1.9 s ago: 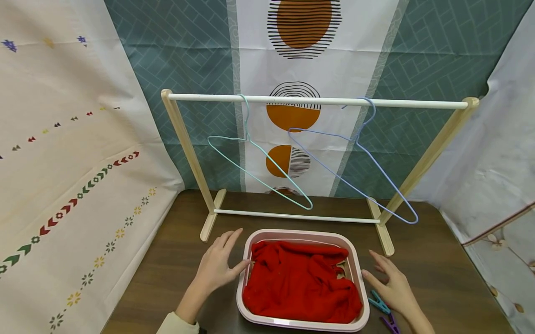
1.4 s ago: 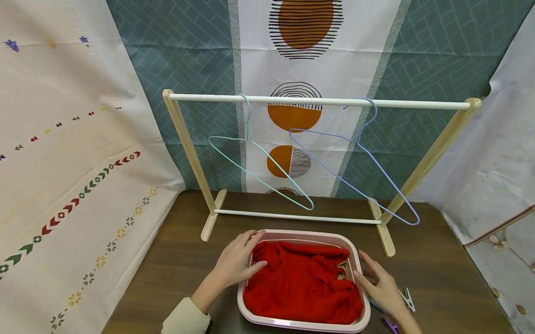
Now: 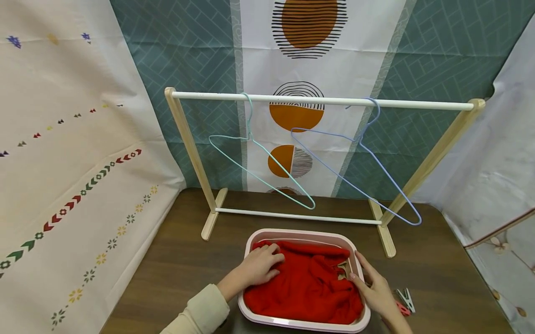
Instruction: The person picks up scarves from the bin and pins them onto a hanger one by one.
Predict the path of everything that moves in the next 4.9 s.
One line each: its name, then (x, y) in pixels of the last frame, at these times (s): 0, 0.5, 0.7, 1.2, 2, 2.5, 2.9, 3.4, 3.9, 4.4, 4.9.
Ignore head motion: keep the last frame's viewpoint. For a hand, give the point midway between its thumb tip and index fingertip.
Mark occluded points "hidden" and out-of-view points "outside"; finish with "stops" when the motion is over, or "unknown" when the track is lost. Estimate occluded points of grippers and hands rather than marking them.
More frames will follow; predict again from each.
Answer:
red scarf: (301, 283) (301, 283) (301, 282) (301, 282) (301, 282) (301, 281) (301, 281) (301, 282) (301, 280) (299, 275) (295, 267)
left hand: (279, 269) (281, 268) (280, 271) (278, 260) (275, 250) (283, 261) (280, 266) (280, 252) (274, 244) (273, 237) (265, 223)

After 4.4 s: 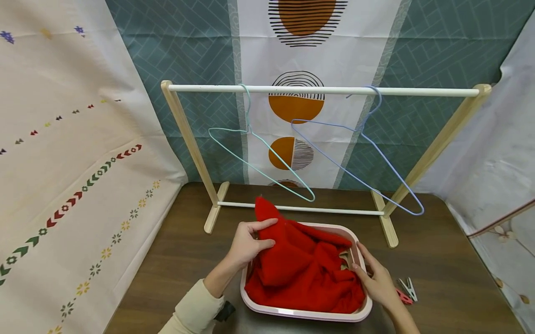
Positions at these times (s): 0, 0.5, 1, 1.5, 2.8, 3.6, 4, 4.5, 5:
red scarf: (299, 267) (294, 260) (289, 256) (287, 259) (288, 260) (286, 260) (277, 251) (270, 215) (264, 239)
mint green wire hanger: (258, 155) (258, 155) (258, 155) (258, 155) (259, 155) (258, 155) (272, 153) (284, 148) (288, 153)
left hand: (274, 231) (265, 217) (259, 212) (256, 216) (256, 219) (252, 214) (250, 198) (249, 150) (257, 179)
right hand: (353, 255) (353, 255) (353, 255) (345, 224) (287, 179) (290, 177) (309, 179) (322, 178) (331, 188)

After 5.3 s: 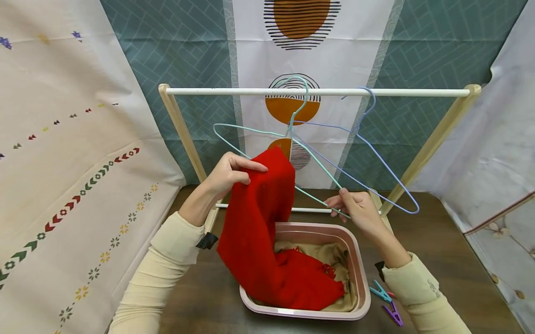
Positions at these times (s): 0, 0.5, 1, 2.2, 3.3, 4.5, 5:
red scarf: (259, 243) (261, 245) (263, 248) (270, 241) (268, 248) (274, 256) (285, 251)
mint green wire hanger: (284, 161) (281, 170) (283, 171) (280, 182) (280, 185) (278, 192) (277, 200)
left hand: (256, 173) (259, 165) (270, 181) (264, 152) (286, 187) (285, 209) (280, 185)
right hand: (332, 199) (338, 212) (338, 213) (336, 227) (341, 222) (346, 226) (344, 233)

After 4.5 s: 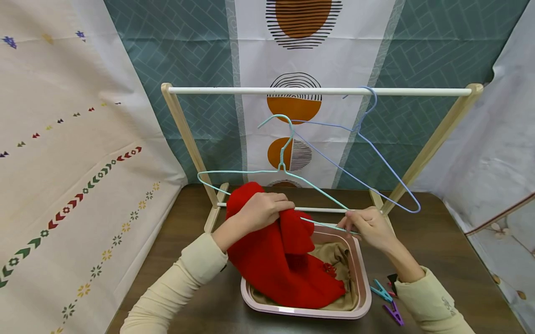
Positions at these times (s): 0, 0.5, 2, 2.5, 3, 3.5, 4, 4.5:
red scarf: (276, 254) (286, 249) (294, 255) (298, 255) (295, 255) (294, 254) (298, 259) (298, 260)
mint green wire hanger: (280, 190) (279, 198) (295, 202) (300, 204) (295, 207) (295, 207) (300, 201) (294, 203)
left hand: (286, 207) (282, 184) (259, 211) (251, 222) (259, 215) (257, 196) (296, 226) (308, 232)
right hand: (347, 224) (345, 232) (369, 230) (374, 232) (372, 232) (375, 233) (376, 229) (372, 230)

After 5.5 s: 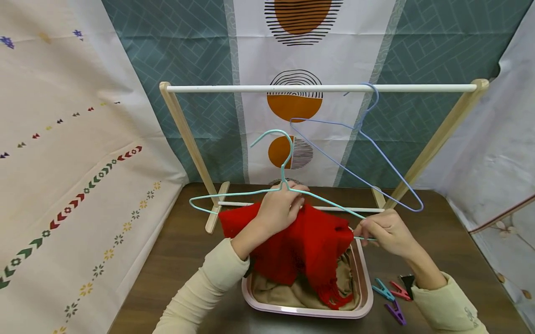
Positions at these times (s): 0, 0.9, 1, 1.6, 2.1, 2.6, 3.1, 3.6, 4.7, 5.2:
red scarf: (297, 243) (298, 256) (298, 256) (297, 265) (298, 262) (298, 260) (294, 252) (293, 232) (280, 218) (281, 220)
mint green wire hanger: (283, 205) (285, 199) (284, 199) (280, 199) (281, 199) (279, 204) (287, 194) (304, 177) (307, 169) (302, 172)
left hand: (304, 196) (303, 231) (306, 231) (322, 229) (323, 228) (319, 229) (309, 225) (255, 209) (215, 202) (238, 205)
right hand: (360, 230) (364, 227) (365, 227) (353, 222) (342, 237) (349, 237) (360, 226) (376, 210) (377, 203) (371, 204)

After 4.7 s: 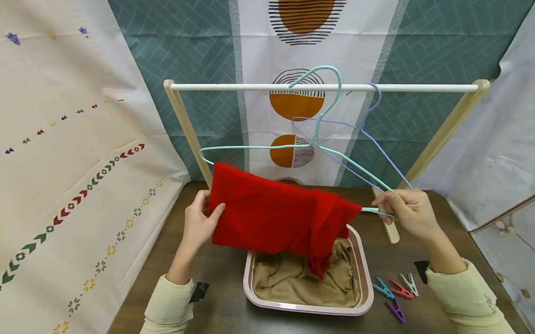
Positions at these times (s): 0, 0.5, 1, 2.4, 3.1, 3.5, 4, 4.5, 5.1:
red scarf: (283, 215) (283, 217) (270, 209) (254, 221) (266, 228) (265, 226) (282, 231) (291, 236) (287, 234)
mint green wire hanger: (309, 167) (304, 170) (296, 175) (281, 181) (270, 183) (268, 181) (271, 180) (274, 182) (284, 183)
left hand: (218, 200) (241, 203) (308, 217) (304, 207) (320, 216) (319, 220) (330, 259) (265, 207) (247, 197)
right hand: (379, 201) (373, 202) (367, 204) (352, 207) (340, 210) (337, 209) (339, 205) (345, 206) (345, 214)

